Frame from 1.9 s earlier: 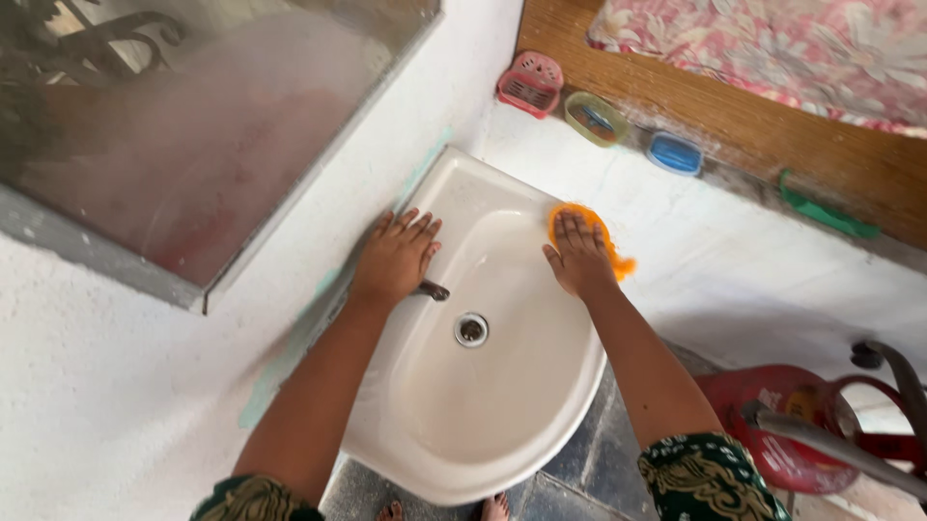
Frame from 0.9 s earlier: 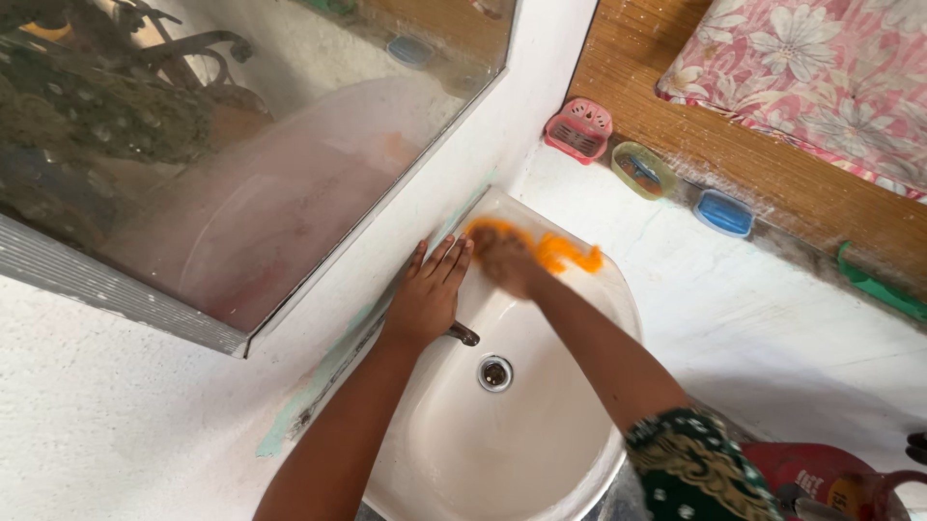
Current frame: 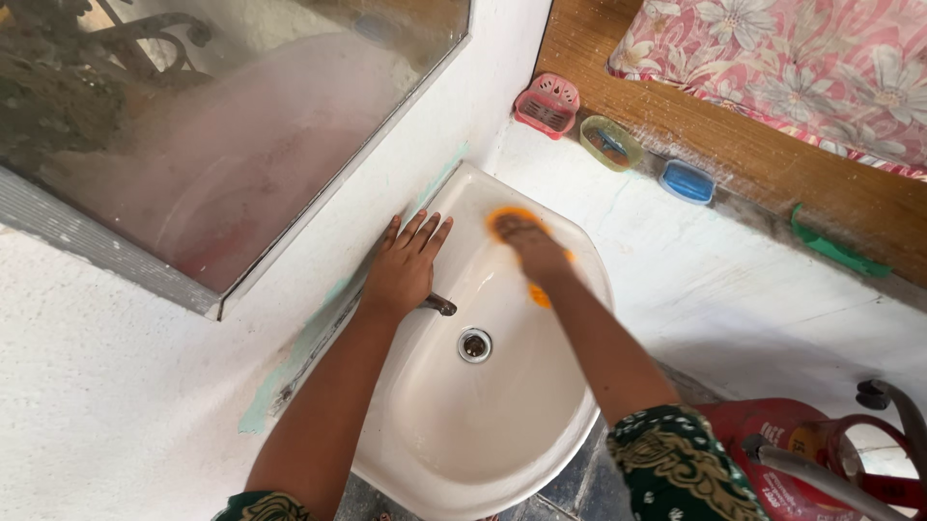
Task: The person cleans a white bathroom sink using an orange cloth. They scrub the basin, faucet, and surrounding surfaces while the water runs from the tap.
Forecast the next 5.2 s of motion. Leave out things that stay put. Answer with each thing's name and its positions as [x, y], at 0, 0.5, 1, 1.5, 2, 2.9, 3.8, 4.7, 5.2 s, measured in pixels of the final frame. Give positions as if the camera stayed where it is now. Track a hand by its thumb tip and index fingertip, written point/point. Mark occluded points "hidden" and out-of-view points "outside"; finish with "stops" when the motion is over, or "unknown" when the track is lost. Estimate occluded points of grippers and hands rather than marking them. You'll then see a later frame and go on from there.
orange cloth: [521, 242] [528, 262] [541, 263] [550, 298] [547, 385] [439, 364] [371, 409] [458, 494] [533, 461]
left hand: [424, 256]/[447, 219] [426, 255]/[446, 218] [426, 254]/[445, 218] [431, 256]/[450, 223] [434, 269]/[444, 240] [335, 429]/[350, 387] [332, 439]/[318, 389] [419, 445]/[416, 396] [419, 435]/[424, 390]
right hand: [525, 249]/[503, 232] [514, 266]/[499, 247] [504, 268]/[490, 249] [536, 310]/[526, 304] [533, 401]/[509, 388] [439, 357]/[456, 310] [340, 436]/[325, 420] outside/[431, 490] [486, 472]/[503, 443]

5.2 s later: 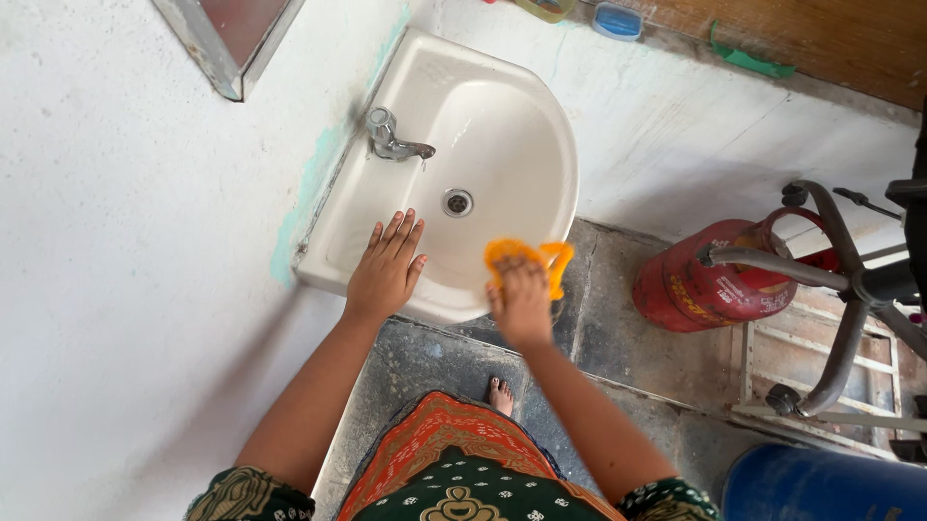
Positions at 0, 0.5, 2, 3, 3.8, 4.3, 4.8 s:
orange cloth: [524, 265] [544, 251] [564, 196] [556, 202] [565, 150] [569, 155] [576, 181]
left hand: [424, 258]/[420, 221] [424, 255]/[420, 220] [422, 256]/[422, 223] [422, 256]/[421, 220] [418, 257]/[418, 224] [422, 258]/[420, 224] [453, 186]/[445, 139]
right hand: [487, 283]/[497, 260] [515, 269]/[523, 246] [550, 221]/[552, 196] [543, 216]/[551, 192] [555, 180]/[563, 152] [558, 181]/[568, 154] [555, 199]/[571, 171]

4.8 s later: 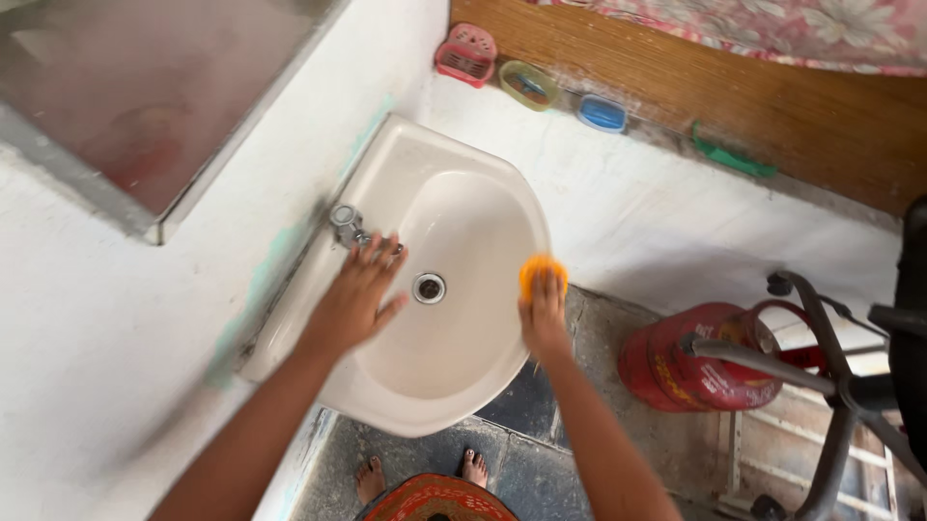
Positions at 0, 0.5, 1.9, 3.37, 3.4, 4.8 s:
orange cloth: [543, 276] [534, 300] [521, 199] [465, 200] [474, 204] [461, 244]
left hand: [405, 296]/[400, 247] [402, 217]/[400, 183] [389, 209]/[393, 190] stops
right hand: [521, 295]/[539, 266] [512, 327]/[530, 294] [522, 226]/[523, 198] [467, 212]/[451, 197] [476, 215]/[462, 201] [448, 253]/[440, 252]

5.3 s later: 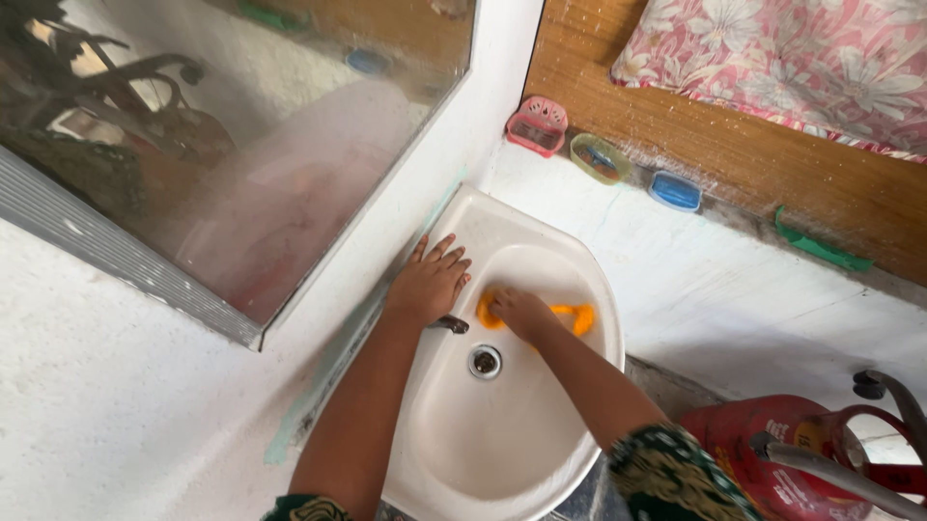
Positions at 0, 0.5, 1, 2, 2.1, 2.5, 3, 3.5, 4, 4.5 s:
orange cloth: [519, 311] [548, 310] [506, 444] [470, 426] [463, 437] [496, 429] [560, 440] [458, 444] [462, 449] [545, 439]
left hand: [468, 278]/[466, 261] [467, 277]/[466, 263] [470, 278]/[469, 264] [458, 348]/[437, 282] [457, 356]/[435, 287] [463, 366]/[442, 290] [462, 377]/[455, 301] [458, 360]/[456, 297] [448, 362]/[457, 306] [426, 344]/[435, 288]
right hand: [506, 315]/[497, 311] [532, 308]/[520, 304] [513, 442]/[495, 428] [474, 432]/[460, 405] [465, 428]/[444, 401] [488, 449]/[475, 419] [531, 433]/[525, 410] [457, 423]/[444, 406] [471, 450]/[450, 418] [543, 438]/[528, 420]

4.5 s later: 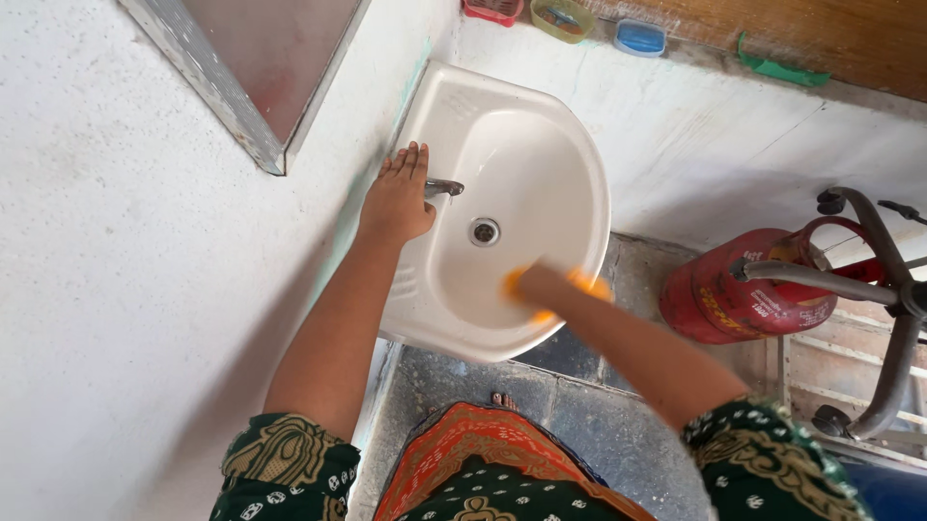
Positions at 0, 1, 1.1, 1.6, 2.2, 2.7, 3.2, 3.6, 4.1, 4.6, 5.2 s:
orange cloth: [543, 291] [499, 303] [491, 303] [459, 305] [466, 304] [453, 226] [557, 229] [532, 283] [554, 299] [585, 249] [534, 115]
left hand: [421, 205]/[420, 147] [420, 203]/[414, 147] [419, 202]/[413, 145] [403, 187]/[415, 147] [406, 177]/[414, 152] [408, 173]/[412, 152] [405, 176]/[413, 151] [404, 176]/[413, 151] [409, 170]/[418, 149] [454, 145]/[439, 105] [466, 155]/[442, 95]
right hand: [542, 289]/[525, 279] [504, 302]/[499, 296] [501, 306]/[487, 296] [478, 306]/[475, 306] [475, 283]/[466, 280] [458, 231]/[455, 217] [559, 252]/[553, 231] [539, 285]/[527, 269] [566, 308]/[549, 292] [586, 261]/[578, 235] [536, 131]/[525, 108]

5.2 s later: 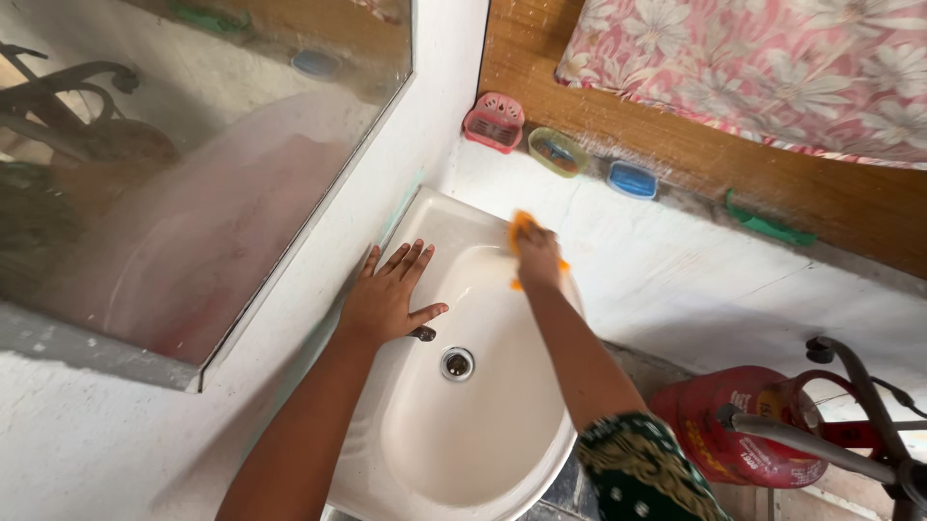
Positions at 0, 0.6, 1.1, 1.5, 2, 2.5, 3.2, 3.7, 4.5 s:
orange cloth: [527, 242] [440, 239] [453, 304] [490, 228] [581, 336] [518, 498] [397, 415] [532, 484] [563, 451]
left hand: [446, 310]/[426, 246] [435, 299]/[415, 247] [437, 298]/[415, 246] [439, 295]/[416, 247] [447, 292]/[427, 248] [448, 296]/[435, 265] [445, 308]/[420, 261] stops
right hand: [528, 257]/[518, 234] [449, 251]/[436, 240] [422, 307]/[411, 304] [498, 241]/[478, 223] [597, 349]/[573, 326] [528, 515]/[503, 483] [374, 404]/[363, 394] [528, 505]/[513, 476] [567, 460]/[556, 429]

